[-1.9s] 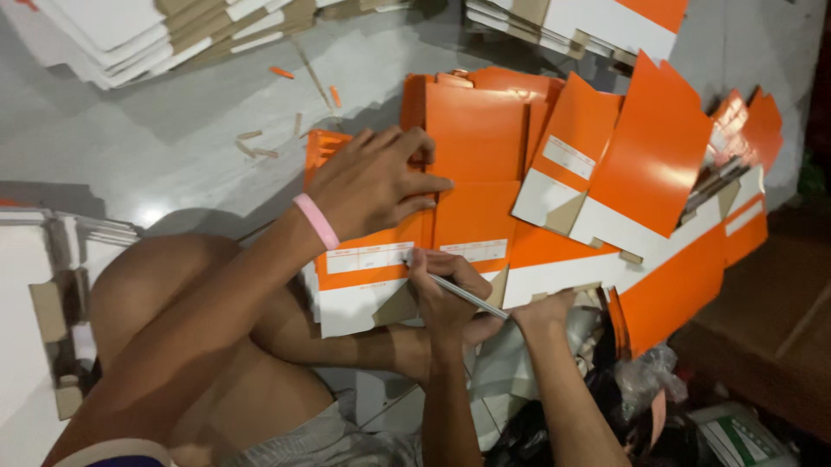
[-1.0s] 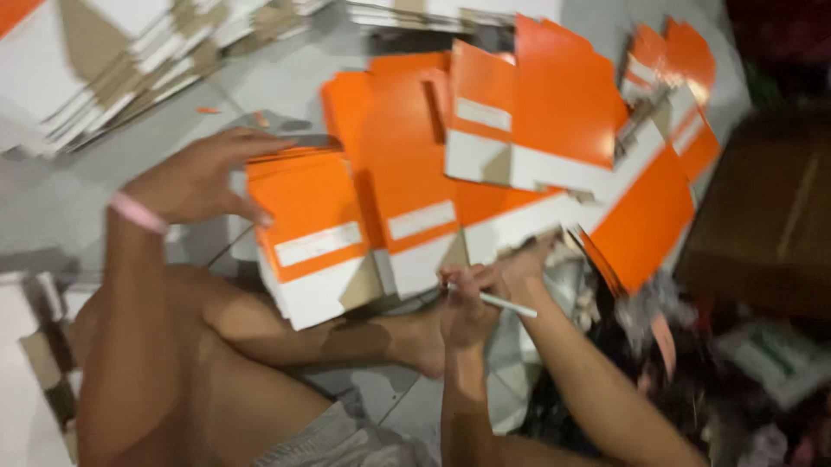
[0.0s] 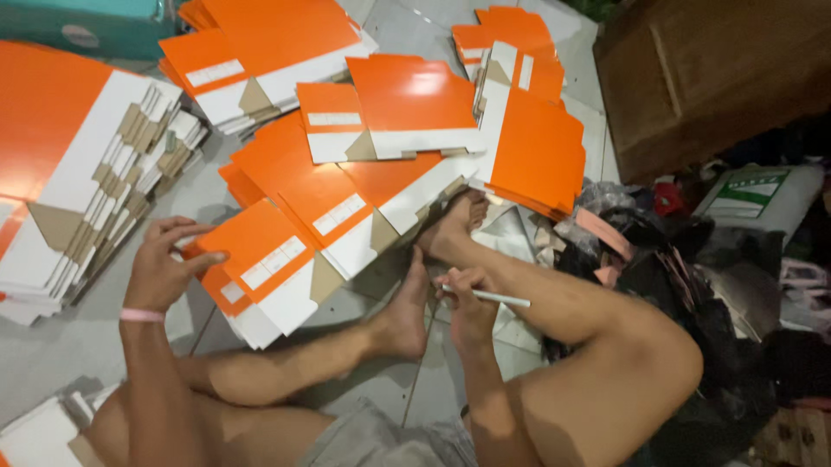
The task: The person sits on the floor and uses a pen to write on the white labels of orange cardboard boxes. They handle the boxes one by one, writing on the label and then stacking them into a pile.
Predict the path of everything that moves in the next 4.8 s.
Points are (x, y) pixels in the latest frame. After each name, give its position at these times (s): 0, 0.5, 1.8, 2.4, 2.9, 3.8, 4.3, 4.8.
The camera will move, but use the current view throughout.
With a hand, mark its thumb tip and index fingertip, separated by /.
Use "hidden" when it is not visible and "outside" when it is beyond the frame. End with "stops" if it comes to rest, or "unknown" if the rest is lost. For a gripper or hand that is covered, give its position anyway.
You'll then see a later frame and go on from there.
white pen: (488, 296) (461, 294) (325, 280) (358, 292) (381, 268) (313, 274) (316, 273) (319, 269)
flat orange cardboard box: (299, 240) (328, 238) (329, 217) stops
left hand: (221, 259)/(210, 231) (269, 217)/(252, 185) (273, 202)/(268, 178) (246, 233)/(271, 201) (261, 233)/(275, 211) (253, 236)/(273, 213) stops
right hand: (456, 273)/(461, 291) (428, 277)/(432, 291) (465, 157)/(427, 159) (443, 174)/(416, 172) (439, 181)/(408, 180) (269, 275)/(283, 278) (271, 273)/(286, 276) (275, 271)/(289, 274)

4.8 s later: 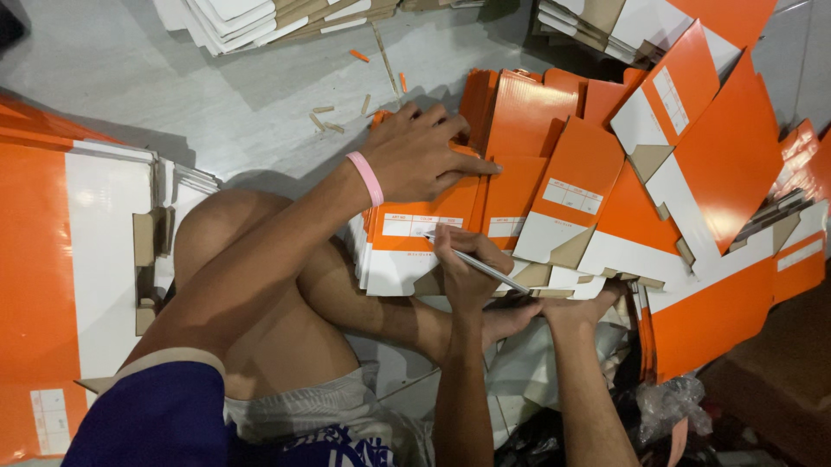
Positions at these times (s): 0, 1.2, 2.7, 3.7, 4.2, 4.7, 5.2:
white pen: (480, 266) (483, 265) (506, 269) (640, 246) (607, 230) (694, 211) (661, 242)
flat orange cardboard box: (708, 149) (708, 149) (708, 149) (699, 143) (674, 145) (617, 132) (576, 160)
flat orange cardboard box: (431, 210) (431, 210) (431, 210) (433, 215) (432, 165) (422, 144) (387, 142)
left hand: (460, 176)/(494, 172) (457, 174)/(492, 170) (456, 172)/(490, 171) (464, 168)/(497, 152) (409, 187)/(392, 144) (388, 153)/(373, 115) (392, 121)/(376, 103)
right hand: (441, 226)/(448, 238) (441, 225)/(447, 238) (466, 228)/(470, 240) (660, 229)/(696, 219) (611, 214)/(634, 198) (688, 200)/(709, 204) (651, 237)/(666, 229)

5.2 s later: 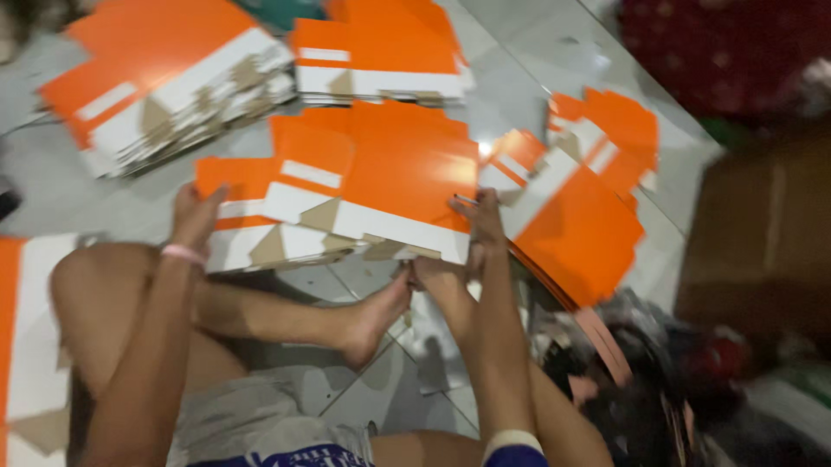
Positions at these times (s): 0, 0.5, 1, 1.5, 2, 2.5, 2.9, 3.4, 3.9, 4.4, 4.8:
white pen: (465, 200) (476, 211) (492, 227) (455, 227) (489, 245) (517, 260) (535, 269) (469, 287) (455, 284) (416, 279) (358, 253)
flat orange cardboard box: (383, 175) (357, 217) (377, 136) (361, 164) (525, 161) (585, 242) (577, 238) stops
flat orange cardboard box: hidden hidden hidden hidden (358, 212) (344, 217) (349, 207) (358, 197) (357, 193) (372, 207) (365, 204)
left hand: (224, 186)/(216, 183) (239, 195)/(234, 195) (217, 191)/(209, 182) (272, 204)/(254, 190) (271, 151)/(248, 121) (268, 200)/(236, 177) (270, 196)/(236, 170) (266, 187)/(243, 164) (260, 170)/(245, 152) (276, 176)/(262, 157) (266, 179)/(251, 155)
right hand: (453, 198)/(465, 191) (425, 216)/(430, 207) (463, 204)/(492, 175) (438, 208)/(460, 186) (549, 250)/(526, 237) (564, 259)/(557, 253) (540, 251)/(531, 255) (471, 257)/(476, 241) (442, 252)/(445, 246) (387, 253)/(394, 248) (322, 230)/(330, 236)

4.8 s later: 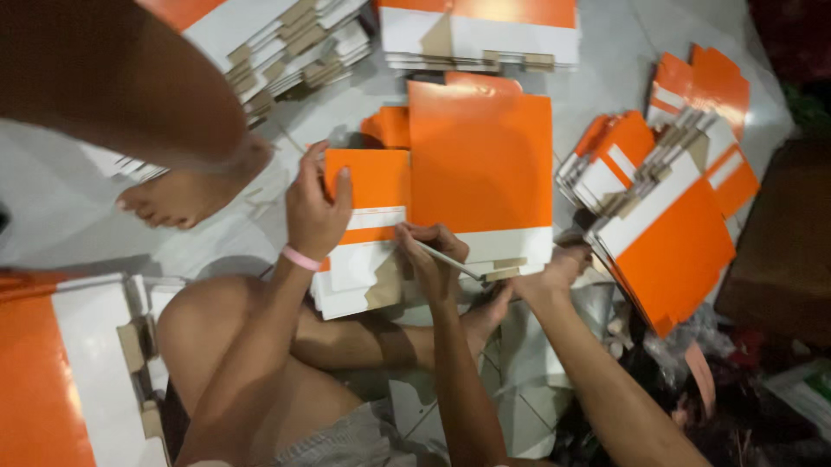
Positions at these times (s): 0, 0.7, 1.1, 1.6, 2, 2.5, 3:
white pen: (444, 258) (422, 248) (420, 250) (427, 248) (428, 247) (430, 248) (436, 244)
right hand: (403, 229)/(410, 235) (378, 221)/(384, 231) (378, 221)/(383, 233) (383, 222)/(388, 233) stops

